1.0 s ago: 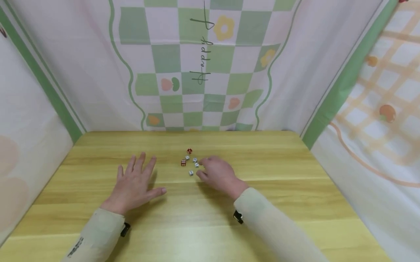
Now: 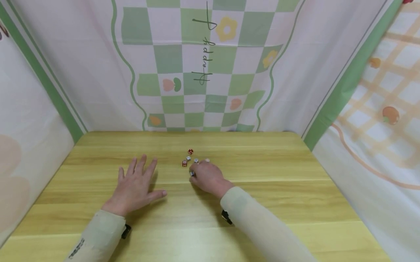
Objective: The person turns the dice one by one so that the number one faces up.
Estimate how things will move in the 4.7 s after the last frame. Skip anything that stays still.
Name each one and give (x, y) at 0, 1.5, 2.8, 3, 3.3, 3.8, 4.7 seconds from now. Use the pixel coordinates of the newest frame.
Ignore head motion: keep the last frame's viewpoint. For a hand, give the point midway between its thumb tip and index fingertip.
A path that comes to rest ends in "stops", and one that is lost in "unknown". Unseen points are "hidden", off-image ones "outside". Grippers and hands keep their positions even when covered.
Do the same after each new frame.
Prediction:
white die: (192, 174) (197, 179) (199, 181) (202, 180) (203, 180) (208, 181) (231, 175)
right hand: (200, 177) (204, 180) (206, 182) (206, 183) (209, 181) (215, 183) (237, 176)

